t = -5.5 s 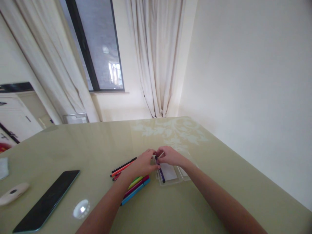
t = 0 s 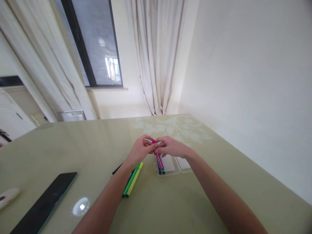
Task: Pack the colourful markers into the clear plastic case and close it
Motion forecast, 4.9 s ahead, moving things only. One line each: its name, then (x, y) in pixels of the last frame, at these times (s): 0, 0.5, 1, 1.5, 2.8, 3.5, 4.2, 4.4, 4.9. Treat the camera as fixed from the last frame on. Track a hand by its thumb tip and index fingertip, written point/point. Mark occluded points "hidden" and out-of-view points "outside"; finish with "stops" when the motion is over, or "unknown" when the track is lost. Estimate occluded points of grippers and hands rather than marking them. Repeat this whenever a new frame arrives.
magenta marker: (158, 156) (163, 154) (163, 161) stops
yellow marker: (135, 180) (135, 180) (135, 180) (135, 180) (149, 165) (168, 159) (167, 162) stops
left hand: (160, 143)/(154, 142) (159, 146)/(156, 144) (159, 165)/(163, 156) (161, 167)/(163, 157) (153, 151)/(152, 154) (162, 163)/(164, 153) (162, 170)/(165, 158) (162, 168)/(165, 158) (138, 168)/(136, 164)
right hand: (156, 153)/(150, 147) (160, 151)/(157, 148) (164, 156)/(161, 151) (165, 166)/(162, 156) (160, 154)/(157, 152) (167, 154)/(164, 149) (168, 165)/(164, 153) (166, 167)/(165, 153) (166, 168)/(166, 154)

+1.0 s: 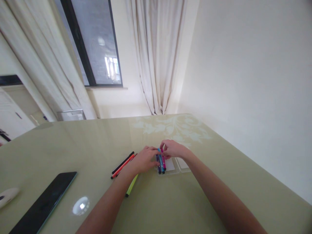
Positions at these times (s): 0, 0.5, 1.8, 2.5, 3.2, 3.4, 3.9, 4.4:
yellow marker: (132, 185) (132, 185) (149, 164) (168, 158) (167, 161) stops
light green marker: (131, 180) (131, 180) (131, 180) (131, 180) (131, 180) (131, 180) (131, 180) (161, 160)
left hand: (159, 165)/(163, 155) (161, 166)/(163, 156) (153, 150)/(152, 153) (162, 162)/(164, 153) (162, 169)/(165, 157) (162, 167)/(165, 157) (138, 167)/(136, 164) (163, 149)/(159, 150)
right hand: (164, 155)/(161, 151) (165, 166)/(162, 156) (160, 153)/(157, 151) (167, 153)/(164, 148) (168, 164)/(164, 152) (166, 167)/(165, 152) (166, 167)/(166, 154) (159, 158)/(159, 153)

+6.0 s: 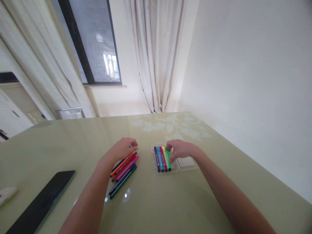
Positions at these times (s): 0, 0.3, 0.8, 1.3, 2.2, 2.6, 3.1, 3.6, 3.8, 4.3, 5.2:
pink marker: (127, 168) (127, 168) (127, 169) (132, 163) (160, 154) (168, 152) (175, 154) (170, 156) (169, 158) stops
dark blue marker: (122, 179) (122, 179) (122, 179) (122, 179) (122, 179) (122, 179) (122, 179) (122, 179) (122, 179) (122, 179) (147, 161)
left hand: (137, 148)/(137, 149) (134, 156)/(134, 155) (137, 159)/(135, 159) (143, 153)/(140, 155) (159, 140)/(156, 140) (163, 139)/(156, 140) (162, 160)/(162, 151) (157, 161)/(159, 151) (157, 161)/(159, 151) (146, 154)/(147, 149) (150, 145)/(151, 146)
right hand: (170, 164)/(167, 152) (172, 164)/(166, 151) (170, 165)/(168, 154) (170, 166)/(168, 154) (170, 162)/(166, 151) (161, 153)/(158, 146) (172, 153)/(166, 147) (168, 156)/(164, 148) (168, 156)/(164, 148) (170, 168)/(166, 153) (160, 151)/(160, 146)

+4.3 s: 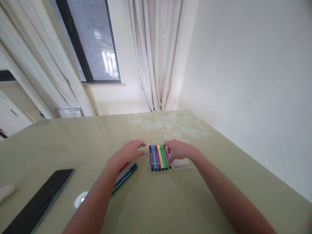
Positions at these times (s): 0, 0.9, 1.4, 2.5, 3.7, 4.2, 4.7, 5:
clear plastic case: (170, 159) (170, 159) (170, 159) (170, 159) (167, 157) (160, 158) stops
dark blue marker: (125, 175) (144, 159) (161, 146) (172, 156) (163, 157) stops
dark green marker: (125, 180) (125, 180) (125, 180) (135, 173) (171, 153) (168, 157) (165, 156) (165, 158)
left hand: (145, 152)/(146, 147) (149, 143)/(150, 144) (162, 137)/(155, 139) (143, 161)/(145, 157) (157, 159)/(162, 151) (149, 161)/(155, 152) stops
right hand: (169, 166)/(165, 151) (159, 149)/(159, 144) (159, 150)/(160, 147) (173, 163)/(168, 149) (167, 150)/(166, 142) (164, 152)/(163, 145) (162, 153)/(162, 147) (162, 155)/(162, 148)

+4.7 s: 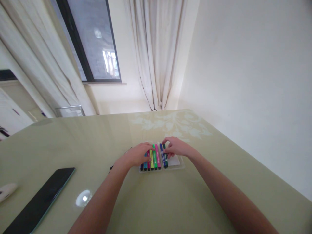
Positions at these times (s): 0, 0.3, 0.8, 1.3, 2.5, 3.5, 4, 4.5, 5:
black marker: (112, 168) (112, 168) hidden hidden (147, 150) (170, 150) (169, 153) (169, 154) (171, 155)
orange marker: (122, 163) (122, 163) (122, 163) (122, 163) (122, 163) (122, 163) (122, 163) (123, 163) (163, 153)
left hand: (150, 159)/(156, 151) (150, 160)/(156, 151) (150, 159)/(156, 151) (142, 149)/(145, 147) (150, 135)/(151, 134) (134, 152)/(132, 151) (134, 152)/(133, 152) (136, 151)/(133, 151) (161, 137)/(161, 137)
right hand: (163, 152)/(162, 146) (163, 154)/(163, 147) (164, 153)/(163, 147) (165, 159)/(164, 148) (151, 145)/(151, 144) (170, 151)/(166, 143) (170, 154)/(167, 147) (170, 156)/(167, 151) (161, 148)/(158, 150)

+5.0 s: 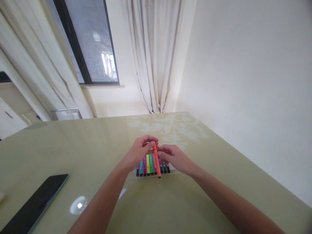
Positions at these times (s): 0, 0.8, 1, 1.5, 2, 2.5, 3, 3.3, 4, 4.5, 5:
orange marker: (156, 161) (161, 159) (169, 154) (167, 159) stops
brown marker: hidden hidden hidden (121, 170) (124, 164) (163, 158) (172, 158) stops
left hand: (157, 141)/(158, 142) (158, 140)/(154, 143) (143, 143)/(141, 145) (133, 161)/(131, 161) (136, 150)/(134, 151) (160, 144)/(155, 144) (131, 164)/(128, 160) (131, 165)/(131, 161) unknown
right hand: (157, 153)/(155, 155) (158, 155)/(160, 154) (167, 152)/(168, 152) (166, 155)/(168, 153) (167, 156)/(170, 155) (157, 156)/(159, 156) (170, 155)/(171, 151) (169, 156)/(171, 152) (169, 157)/(175, 156) (171, 159)/(175, 159) (172, 158)/(177, 160)

